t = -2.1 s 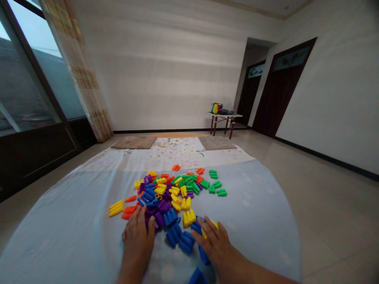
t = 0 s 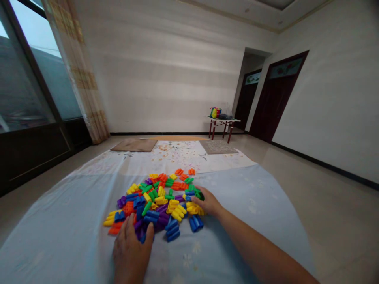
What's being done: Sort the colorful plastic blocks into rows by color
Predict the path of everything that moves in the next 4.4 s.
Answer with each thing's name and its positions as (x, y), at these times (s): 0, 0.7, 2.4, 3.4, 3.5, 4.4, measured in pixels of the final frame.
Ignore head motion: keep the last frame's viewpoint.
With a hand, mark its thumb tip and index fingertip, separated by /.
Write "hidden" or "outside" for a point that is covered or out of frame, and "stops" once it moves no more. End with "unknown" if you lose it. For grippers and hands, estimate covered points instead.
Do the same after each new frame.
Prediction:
pile of colorful plastic blocks: (160, 204) (154, 209) (128, 224) (125, 220) (124, 221) (127, 216)
left hand: (148, 223)/(131, 215) (139, 228)/(126, 218) unknown
right hand: (192, 200)/(194, 187) (179, 172)/(183, 169) (156, 193)/(159, 186) (182, 257)/(177, 231) (182, 257)/(178, 232) (213, 242)/(208, 222)

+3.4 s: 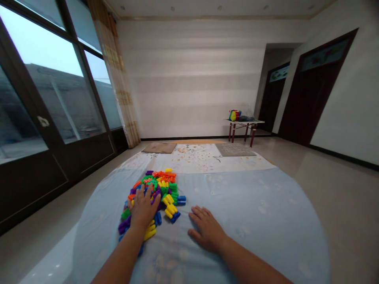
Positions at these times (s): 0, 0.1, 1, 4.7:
left hand: (158, 196)/(152, 187) (165, 201)/(161, 189) (155, 234)/(152, 215) unknown
right hand: (190, 233)/(189, 215) (191, 233)/(189, 216) (218, 228)/(216, 213) (217, 211)/(226, 225)

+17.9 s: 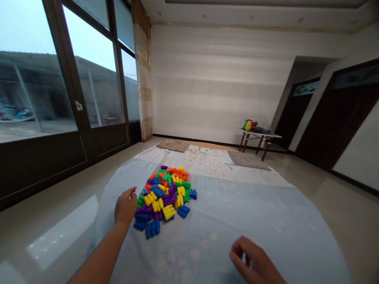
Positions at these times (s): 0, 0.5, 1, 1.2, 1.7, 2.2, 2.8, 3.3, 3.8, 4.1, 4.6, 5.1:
pile of colorful plastic blocks: (164, 197) (165, 196) (170, 198) (179, 199) (194, 197) (196, 196) (197, 190) (200, 195) (203, 194) (204, 199) (201, 200) (207, 208)
left hand: (135, 193)/(138, 189) (132, 195)/(137, 193) (135, 192)/(136, 190) (136, 193)/(137, 191) (138, 193)/(137, 190) (143, 193)/(141, 193) (152, 195)/(147, 188) (152, 194)/(147, 188) (151, 195)/(146, 188) (151, 195)/(146, 188) (151, 195)/(146, 188) (151, 192)/(146, 186)
right hand: (226, 247)/(227, 252) (145, 201)/(146, 195) (149, 204)/(154, 197) (173, 202)/(177, 197) (132, 230)/(138, 212) (189, 213)/(189, 202) (150, 186)/(154, 178) (177, 180)/(180, 177) (168, 175)/(169, 171) (184, 179)/(187, 177) (183, 170)/(183, 168) (199, 178)/(201, 178)

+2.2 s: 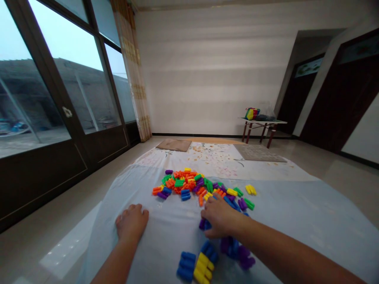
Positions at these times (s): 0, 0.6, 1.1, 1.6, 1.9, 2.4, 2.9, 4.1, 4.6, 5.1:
pile of colorful plastic blocks: (208, 205) (208, 195) (212, 201) (215, 198) (216, 205) (212, 203) (222, 216) (219, 210) (211, 209) (208, 211)
left hand: (145, 209)/(142, 207) (156, 209)/(150, 201) (156, 209)/(149, 200) (155, 209)/(148, 200) (155, 209)/(148, 200) (155, 209)/(148, 200) (154, 205)/(148, 198) unknown
right hand: (204, 233)/(202, 217) (152, 198)/(156, 187) (183, 188)/(186, 183) (172, 181)/(173, 176) (191, 185)/(194, 181) (189, 172)/(189, 169) (209, 182)/(211, 181) (225, 207)/(219, 194) (233, 174)/(233, 170) (214, 170)/(211, 168)

